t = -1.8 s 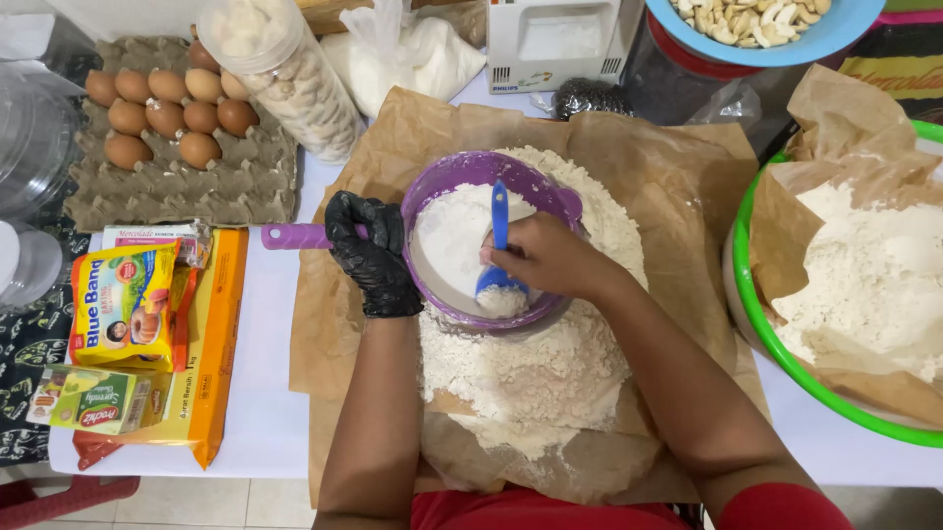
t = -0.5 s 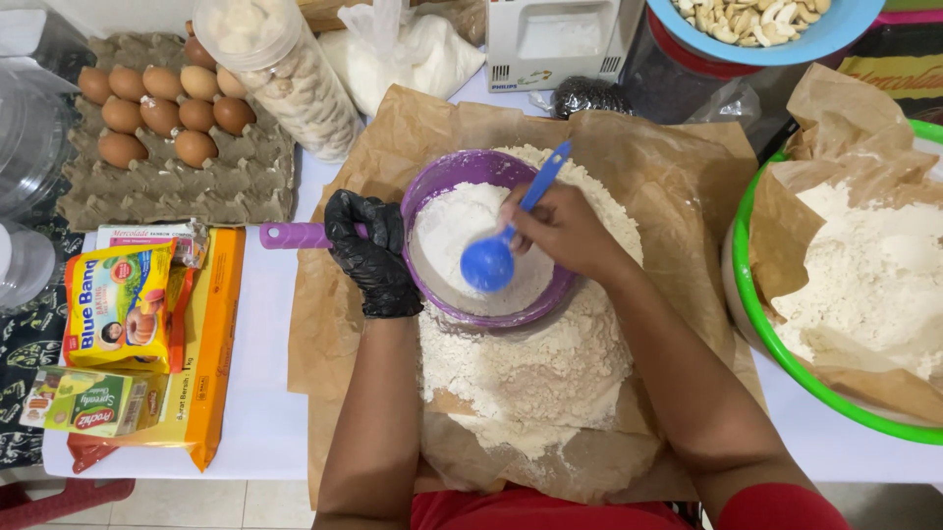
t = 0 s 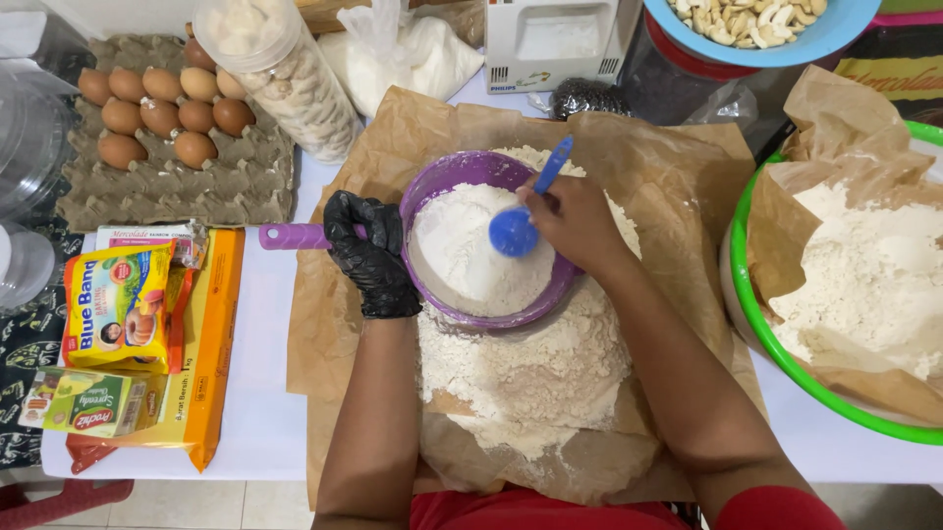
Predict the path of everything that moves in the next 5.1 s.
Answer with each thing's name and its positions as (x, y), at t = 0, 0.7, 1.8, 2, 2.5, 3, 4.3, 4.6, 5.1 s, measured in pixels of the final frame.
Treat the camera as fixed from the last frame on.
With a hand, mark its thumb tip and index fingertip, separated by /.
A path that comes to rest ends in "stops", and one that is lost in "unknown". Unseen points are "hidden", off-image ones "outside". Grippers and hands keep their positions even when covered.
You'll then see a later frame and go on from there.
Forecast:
blue measuring scoop: (532, 200) (541, 183) (514, 210) (496, 229) (500, 219) (497, 227) (511, 216) (508, 203) (514, 242)
right hand: (523, 195)/(520, 198) (533, 173)/(529, 185) (510, 205)/(503, 207) (494, 223)/(483, 233) (497, 213)/(490, 219) (490, 220)/(481, 225) (504, 212)/(498, 213) (494, 212)/(484, 204) (502, 244)/(521, 257)

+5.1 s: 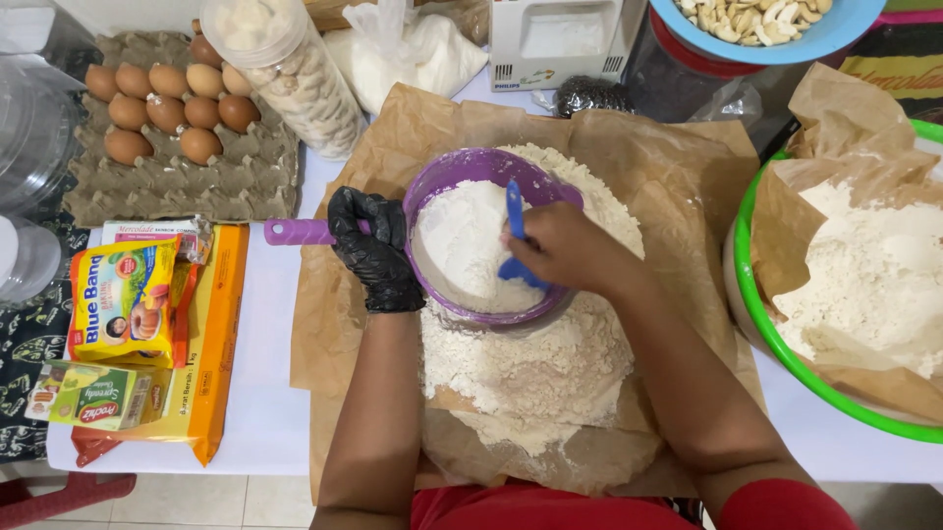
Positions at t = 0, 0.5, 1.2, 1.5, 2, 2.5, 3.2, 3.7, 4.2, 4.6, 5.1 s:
blue measuring scoop: (517, 240) (503, 223) (494, 235) (517, 201) (513, 208) (512, 209) (534, 188) (515, 194) (485, 251) (495, 237) (519, 204)
right hand: (505, 242)/(523, 255) (501, 222)/(485, 223) (487, 221)/(481, 241) (509, 194)/(507, 200) (509, 196)/(503, 210) (505, 197)/(501, 212) (536, 170)/(518, 180) (512, 198)/(503, 193) (476, 251)/(504, 272) (484, 243)/(478, 251) (514, 189)/(509, 209)

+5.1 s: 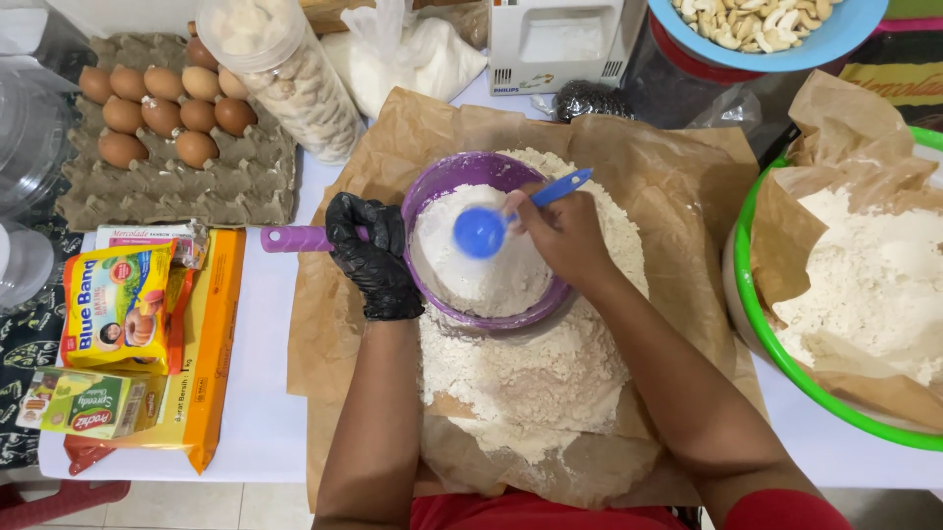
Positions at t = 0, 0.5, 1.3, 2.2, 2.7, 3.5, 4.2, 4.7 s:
blue measuring scoop: (519, 211) (495, 247) (603, 164) (544, 237) (567, 224) (570, 249) (571, 273) (623, 255)
right hand: (514, 196)/(509, 216) (490, 235)/(480, 246) (639, 145)/(589, 153) (522, 234)/(505, 232) (547, 224)/(541, 212) (556, 255)/(546, 249) (572, 274)/(554, 277) (620, 257)/(610, 252)

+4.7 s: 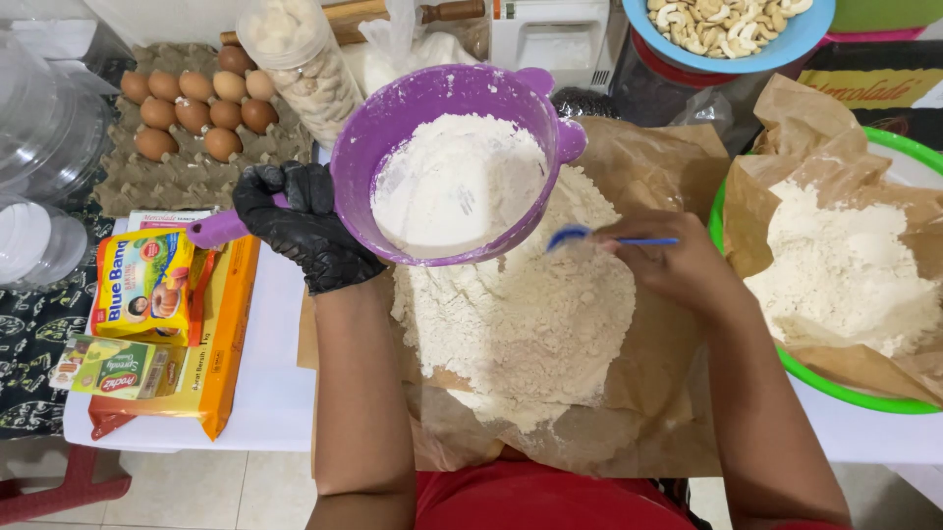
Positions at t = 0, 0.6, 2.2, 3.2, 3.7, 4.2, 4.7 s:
blue measuring scoop: (607, 241) (564, 269) (568, 152) (530, 196) (498, 251) (489, 238) (526, 199)
right hand: (605, 243)/(596, 239) (566, 278)/(554, 276) (566, 143)/(562, 163) (522, 205)/(516, 198) (490, 247)/(503, 264) (485, 239)/(476, 239) (520, 192)/(518, 204)

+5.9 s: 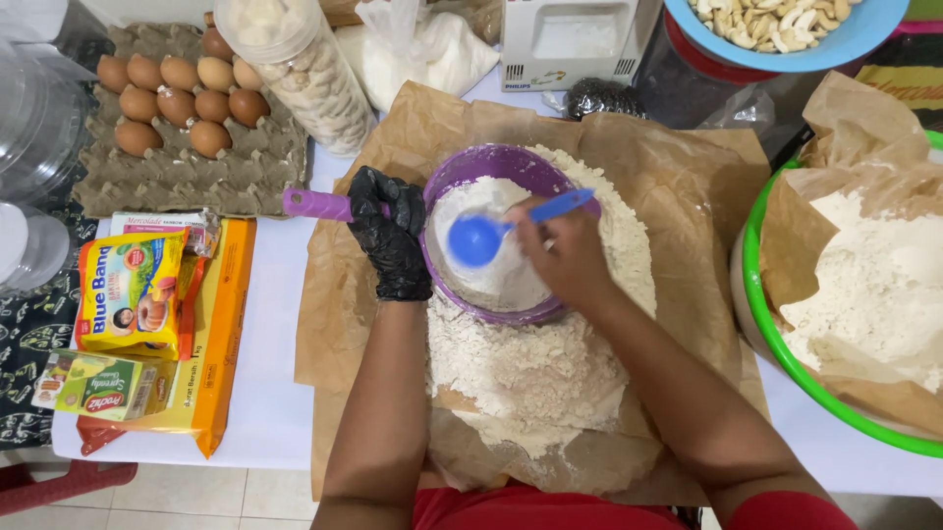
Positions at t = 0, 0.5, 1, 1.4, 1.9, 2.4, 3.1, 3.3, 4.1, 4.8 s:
blue measuring scoop: (516, 222) (487, 241) (526, 231) (545, 231) (558, 249) (534, 224) (543, 210) (514, 227) (537, 228) (533, 232)
right hand: (513, 225)/(511, 234) (489, 232)/(494, 246) (523, 232)/(521, 235) (539, 231)/(535, 236) (552, 244)/(547, 242) (533, 229)/(522, 223) (533, 206)/(534, 219) (514, 221)/(518, 236) (535, 224)/(532, 229) (534, 233)/(530, 236)

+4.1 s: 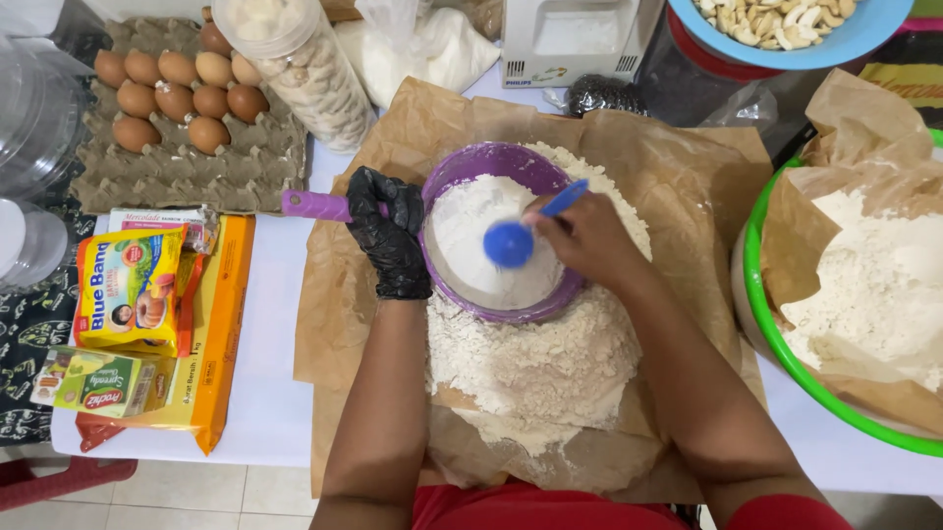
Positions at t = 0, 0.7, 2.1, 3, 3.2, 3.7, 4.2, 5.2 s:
blue measuring scoop: (535, 222) (531, 226) (503, 228) (509, 209) (501, 250) (514, 212) (492, 231) (518, 244)
right hand: (532, 218)/(530, 223) (531, 227)/(527, 230) (504, 228)/(506, 227) (504, 212)/(511, 218) (503, 240)/(505, 243) (511, 208)/(513, 211) (493, 231)/(496, 228) (512, 237)/(505, 236)

